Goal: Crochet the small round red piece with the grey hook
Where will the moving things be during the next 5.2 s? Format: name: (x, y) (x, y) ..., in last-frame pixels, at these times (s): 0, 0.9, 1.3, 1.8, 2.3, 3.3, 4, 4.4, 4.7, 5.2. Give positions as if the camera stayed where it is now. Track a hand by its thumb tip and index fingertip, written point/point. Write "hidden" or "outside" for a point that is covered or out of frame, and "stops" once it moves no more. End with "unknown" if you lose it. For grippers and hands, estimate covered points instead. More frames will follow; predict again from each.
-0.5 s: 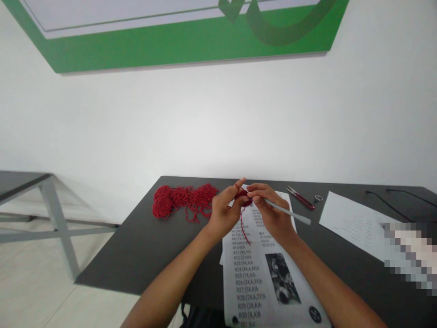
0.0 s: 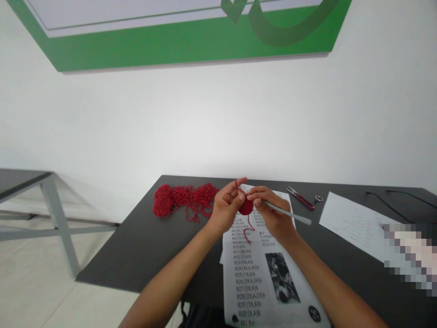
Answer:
grey crochet hook: (279, 210) (280, 213) (278, 216) (276, 206) (275, 207) (282, 190) (283, 196) (270, 225) (280, 220) (283, 212)
small round red crochet piece: (246, 205) (235, 203) (232, 203) (234, 204) (234, 202) (247, 203) (247, 203) (247, 202) (247, 206) (247, 202)
left hand: (246, 194)/(246, 179) (235, 194)/(242, 180) (230, 195)/(240, 184) (234, 196)/(240, 188) (232, 200)/(237, 189) (252, 200)/(249, 184) (250, 201)/(250, 184) (254, 198)/(250, 182) (250, 198)/(250, 182) (249, 196)/(249, 182)
right hand: (254, 200)/(248, 200) (257, 206)/(250, 206) (255, 208)/(249, 207) (262, 196)/(256, 204) (261, 199)/(256, 204) (263, 186)/(258, 192) (258, 194)/(254, 198) (250, 207)/(243, 199) (255, 206)/(247, 200) (257, 203)/(249, 199)

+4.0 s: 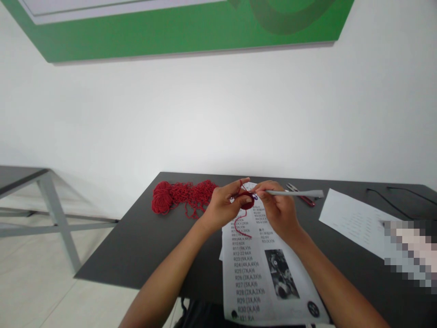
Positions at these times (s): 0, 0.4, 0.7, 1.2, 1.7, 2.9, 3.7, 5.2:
grey crochet hook: (284, 193) (270, 222) (280, 218) (284, 210) (269, 214) (274, 205) (277, 213) (276, 216)
small round red crochet piece: (247, 200) (246, 199) (247, 203) (247, 199) (235, 189) (241, 193) (240, 199) (231, 201)
left hand: (250, 198)/(250, 181) (254, 195)/(250, 179) (250, 195)/(250, 179) (248, 193)/(248, 179) (242, 188)/(244, 180) (250, 194)/(248, 178) (251, 200)/(249, 183) (233, 195)/(236, 193)
right hand: (258, 191)/(254, 195) (250, 204)/(243, 196) (255, 203)/(247, 197) (257, 200)/(249, 196) (246, 200)/(243, 201) (250, 194)/(243, 196) (250, 202)/(248, 204) (252, 205)/(248, 206)

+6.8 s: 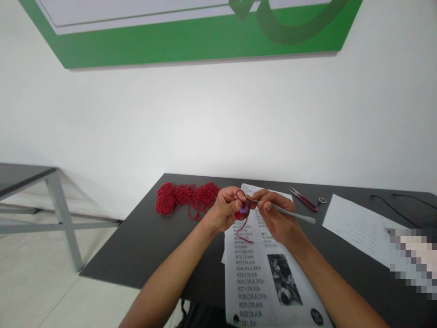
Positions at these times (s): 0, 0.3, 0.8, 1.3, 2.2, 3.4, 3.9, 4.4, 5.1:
grey crochet hook: (281, 210) (280, 212) (280, 211) (283, 212) (282, 211) (295, 192) (294, 202) (283, 224) (270, 220)
small round red crochet piece: (242, 210) (250, 204) (251, 206) (254, 204) (253, 204) (253, 204) (252, 203) (252, 205) (241, 193)
left hand: (242, 204)/(243, 202) (256, 199)/(251, 202) (242, 192)/(251, 192) (242, 185)/(250, 184) (257, 201)/(255, 183) (259, 204)/(257, 187) (255, 203)/(257, 185) (256, 196)/(257, 186) (243, 191)/(248, 182)
right hand: (264, 206)/(259, 207) (258, 201)/(255, 202) (253, 199)/(259, 200) (255, 198)/(259, 201) (256, 200)/(259, 199) (271, 191)/(266, 194) (265, 198)/(263, 201) (259, 206)/(252, 198) (249, 204)/(246, 204)

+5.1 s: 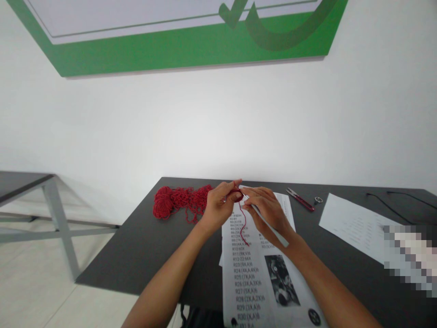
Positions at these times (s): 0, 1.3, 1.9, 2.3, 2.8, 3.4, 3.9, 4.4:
grey crochet hook: (265, 220) (276, 212) (279, 213) (279, 211) (276, 215) (275, 210) (273, 201) (279, 203)
small round red crochet piece: (236, 195) (243, 203) (239, 201) (236, 200) (234, 199) (233, 199) (241, 198) (246, 199)
left hand: (239, 193)/(244, 184) (249, 198)/(248, 185) (241, 197)/(244, 184) (236, 197)/(242, 186) (233, 195)/(240, 187) (234, 199)/(237, 190) (248, 199)/(243, 192) (254, 201)/(250, 187)
right hand: (245, 205)/(242, 206) (253, 200)/(247, 201) (256, 204)/(250, 203) (257, 204)/(252, 205) (254, 205)/(250, 206) (258, 202)/(253, 204) (264, 193)/(260, 195) (257, 194)/(253, 193)

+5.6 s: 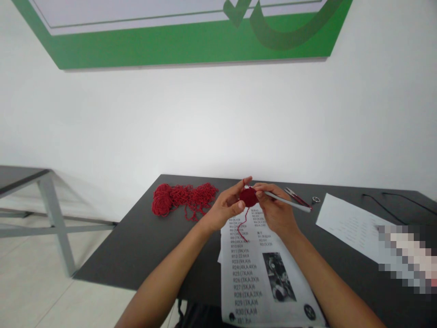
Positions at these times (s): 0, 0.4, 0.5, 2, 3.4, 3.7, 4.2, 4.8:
grey crochet hook: (279, 199) (277, 204) (280, 202) (265, 224) (275, 200) (269, 215) (272, 213) (277, 213)
small round red crochet piece: (249, 197) (246, 201) (247, 202) (245, 199) (241, 197) (243, 194) (240, 200) (237, 199)
left hand: (245, 205)/(253, 180) (248, 196)/(244, 178) (250, 200)/(246, 180) (252, 197)/(247, 180) (246, 196)/(247, 185) (247, 196)/(247, 183) (247, 197)/(245, 183) (238, 195)/(241, 182)
right hand: (256, 192)/(256, 190) (253, 197)/(252, 196) (258, 195)/(253, 196) (250, 205)/(243, 199) (259, 191)/(253, 196) (250, 197)/(244, 197) (250, 203)/(248, 203) (255, 204)/(249, 204)

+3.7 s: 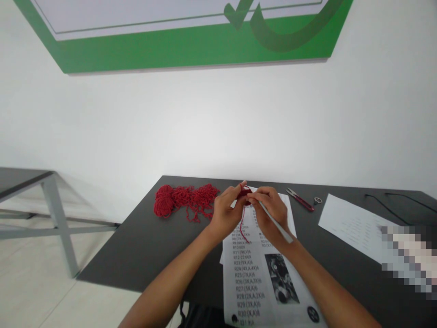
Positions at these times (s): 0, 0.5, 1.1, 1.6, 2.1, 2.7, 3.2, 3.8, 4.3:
grey crochet hook: (270, 216) (274, 214) (279, 214) (279, 211) (275, 201) (286, 195) (291, 200) (267, 225) (285, 214)
small round red crochet piece: (244, 195) (242, 201) (239, 200) (236, 199) (243, 198) (248, 201) (247, 201) stops
left hand: (248, 197)/(248, 184) (249, 198)/(246, 184) (240, 196)/(242, 183) (233, 192)/(239, 187) (250, 198)/(247, 187) (256, 201)/(251, 187) (257, 202)/(251, 189) (247, 198)/(251, 187) (251, 199)/(251, 188)
right hand: (252, 198)/(246, 198) (252, 204)/(250, 204) (257, 205)/(251, 205) (258, 205)/(254, 206) (266, 192)/(261, 195) (268, 190)/(259, 192) (266, 195)/(259, 197) (249, 209)/(242, 206) (259, 203)/(253, 202)

